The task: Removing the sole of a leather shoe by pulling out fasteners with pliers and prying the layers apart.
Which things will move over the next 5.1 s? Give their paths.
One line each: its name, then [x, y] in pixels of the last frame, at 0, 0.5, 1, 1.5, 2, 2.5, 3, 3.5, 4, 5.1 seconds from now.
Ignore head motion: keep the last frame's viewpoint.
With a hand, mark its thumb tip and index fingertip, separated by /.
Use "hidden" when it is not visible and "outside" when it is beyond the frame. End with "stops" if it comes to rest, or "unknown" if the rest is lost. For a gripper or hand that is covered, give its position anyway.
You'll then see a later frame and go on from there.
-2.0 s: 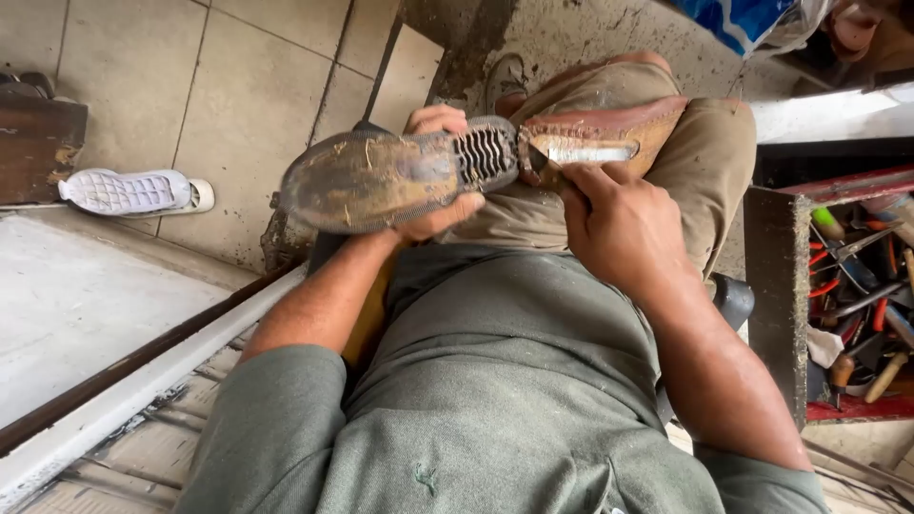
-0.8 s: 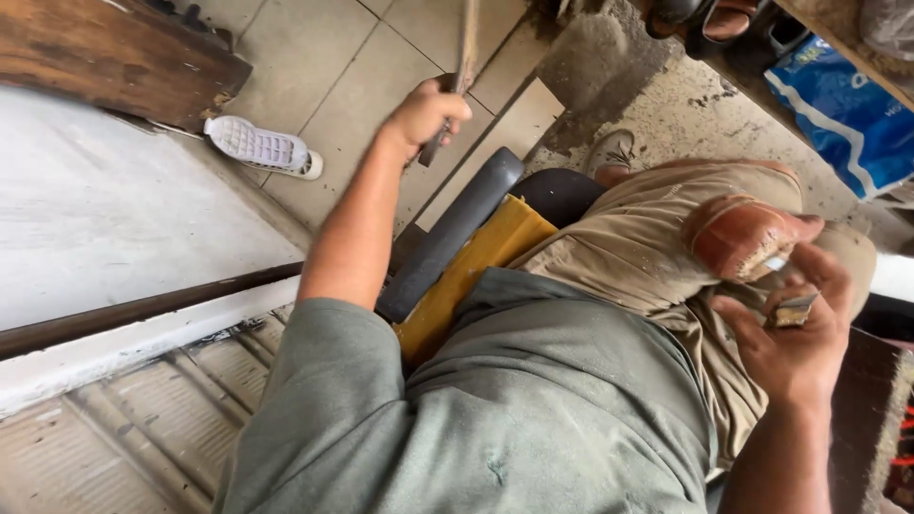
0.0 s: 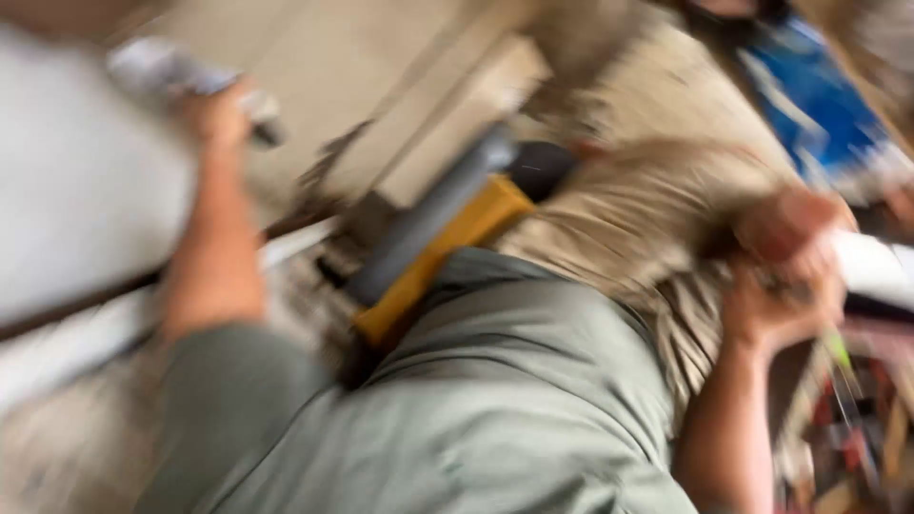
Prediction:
worn dark shoe sole: [228, 103] [258, 145] stops
brown leather shoe: [788, 231] [859, 280] [873, 235] [840, 232] [805, 239] [733, 228] [716, 219] [714, 219] [716, 218] [707, 227]
short cobbler's knife: [783, 283] outside [893, 332] [840, 246] [842, 274] [793, 217] [786, 191] [798, 185] [820, 165] [788, 226]
left hand: [249, 77]/[187, 85] [767, 257]/[825, 173] [866, 262]/[851, 246] [866, 296]/[865, 249] [806, 272]/[847, 226] [781, 148]/[788, 167] [754, 138]/[758, 153] [751, 136]/[758, 154] [759, 135]/[760, 158] [763, 152]/[764, 164]
right hand: [755, 253]/[787, 245] [907, 305]/[903, 347] [839, 301]/[866, 320] [819, 236]/[838, 243] [781, 250]/[809, 244] [790, 225]/[791, 210] [783, 179]/[775, 221] [796, 183]/[784, 214] [839, 165]/[804, 199] [799, 159]/[805, 208]

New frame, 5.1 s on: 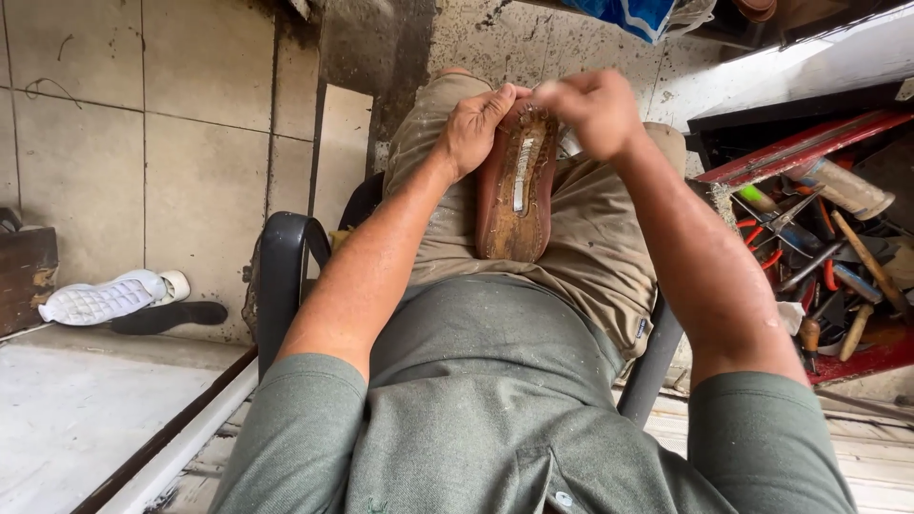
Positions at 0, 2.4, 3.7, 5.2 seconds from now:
brown leather shoe: [517, 178] [520, 176] [501, 188] [504, 188]
left hand: [507, 92]/[531, 93] [531, 80]/[505, 96] [505, 92]/[491, 106] [507, 97]/[493, 108]

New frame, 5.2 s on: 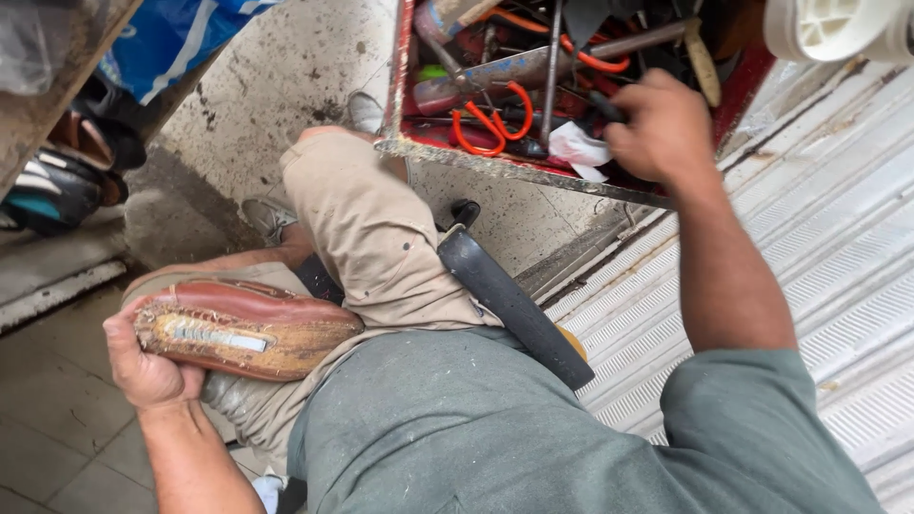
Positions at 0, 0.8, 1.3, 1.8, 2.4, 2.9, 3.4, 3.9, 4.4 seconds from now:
brown leather shoe: [240, 330] [245, 333] [235, 345] [206, 366] [147, 387] [208, 321] [239, 276] [239, 280] [234, 283]
red and black handled pliers: [606, 109] [398, 282] [363, 297] [284, 505] [271, 311] [330, 281] [368, 278] [292, 249] [282, 260]
left hand: [111, 323]/[149, 305] [113, 331]/[146, 309] [108, 344]/[143, 316] [91, 349]/[124, 339] [90, 382]/[111, 360] [173, 314]/[184, 300] [150, 237]/[173, 229] [157, 245]/[174, 235] [156, 251]/[169, 240]
right hand: [615, 127]/[612, 105] [469, 328]/[426, 292] [387, 315]/[355, 284] outside [345, 334]/[290, 321] [359, 300]/[379, 301] [411, 287]/[360, 285] [330, 256]/[303, 244] [315, 270]/[293, 254]

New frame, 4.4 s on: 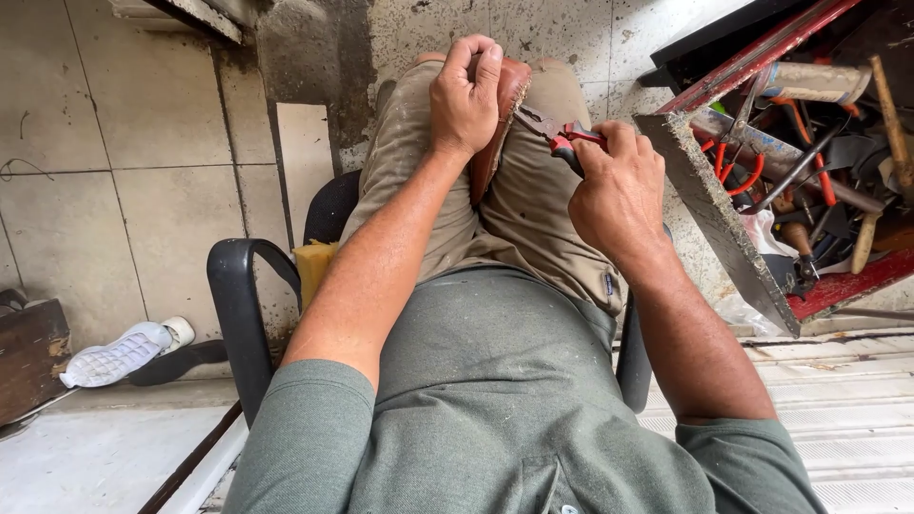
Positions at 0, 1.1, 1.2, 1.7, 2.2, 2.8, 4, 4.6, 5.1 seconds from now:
red and black handled pliers: [563, 138] [604, 145] [589, 136] [566, 132] [573, 144] [575, 116] [585, 109] [590, 134] [565, 136]
right hand: [585, 165]/[572, 142] [631, 167]/[621, 153] [625, 163]/[608, 140] [604, 176]/[589, 145] [607, 174]/[608, 170] [611, 145]/[590, 117] [612, 116]/[621, 139] [630, 162]/[600, 137] [604, 178]/[582, 138]

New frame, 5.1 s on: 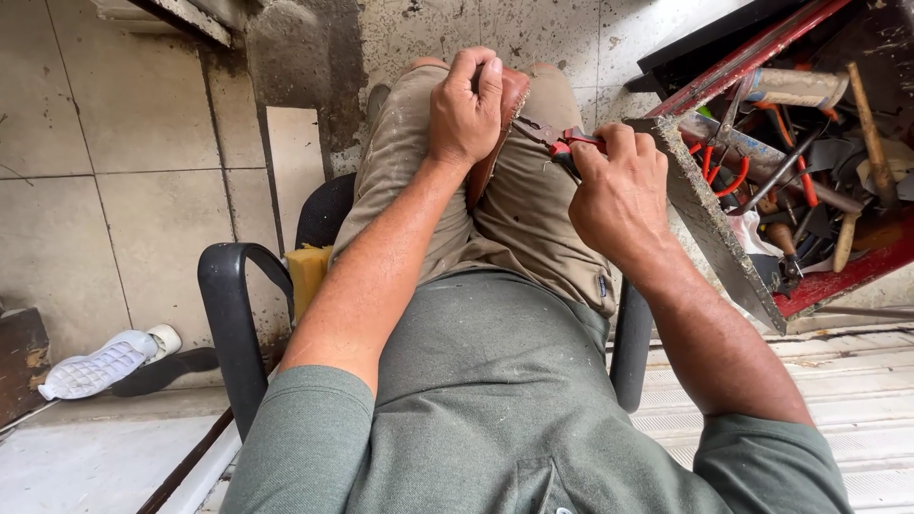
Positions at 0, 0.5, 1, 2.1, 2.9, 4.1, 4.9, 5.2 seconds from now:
brown leather shoe: [500, 131] [504, 128] [506, 122] [499, 117] [496, 130] [471, 132] stops
red and black handled pliers: [560, 143] [562, 145] [561, 156] [597, 219] [583, 212] [544, 200] [543, 213] [572, 243]
left hand: [492, 65]/[495, 66] [494, 67]/[496, 68] [498, 69]/[500, 69] [510, 75]/[495, 75] [499, 93]/[501, 76] [462, 200]/[445, 194] [489, 182]/[475, 135] [478, 183]/[466, 140]
right hand: [598, 183]/[576, 144] [590, 173]/[571, 168] [574, 195]/[576, 171] [604, 253]/[604, 246] [591, 251]/[583, 240] [572, 207]/[563, 211] [581, 237]/[573, 225] [595, 251]/[597, 256]

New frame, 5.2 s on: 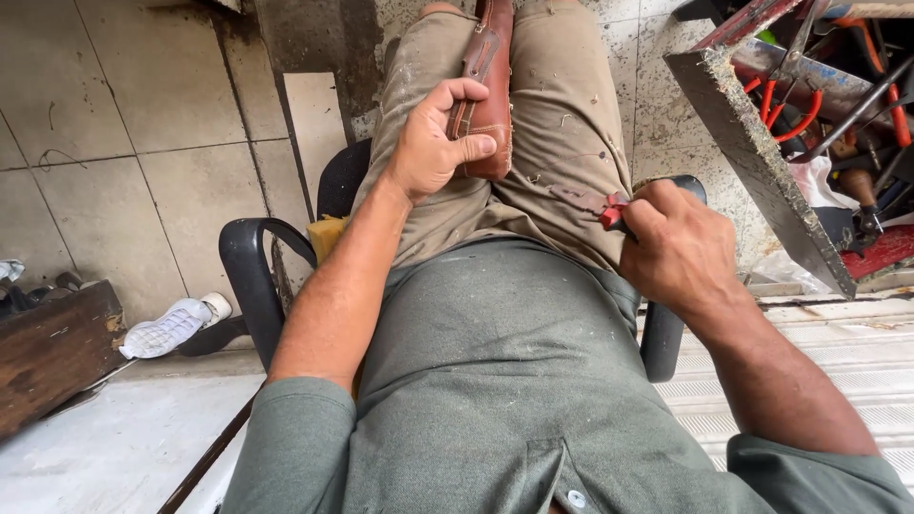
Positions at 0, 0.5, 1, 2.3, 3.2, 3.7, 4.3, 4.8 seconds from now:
brown leather shoe: [487, 89] [488, 90] [488, 86] [497, 112] [537, 124] [548, 121] [557, 78] [533, 98]
red and black handled pliers: [604, 208] [561, 168] [580, 217] [601, 206] [599, 170] [603, 189] [618, 219] [729, 208]
left hand: [497, 147]/[483, 100] [497, 154]/[486, 104] [493, 151]/[479, 102] [494, 173]/[473, 133] [504, 218]/[490, 181] [513, 219]/[512, 181] [508, 160]/[496, 115] [496, 150]/[474, 80]
right hand: [630, 217]/[632, 222] [603, 196]/[580, 180] [599, 224]/[612, 229] [616, 225]/[624, 222] [635, 217]/[611, 186] [632, 225]/[623, 216] [632, 245]/[638, 245] [707, 223]/[714, 219]

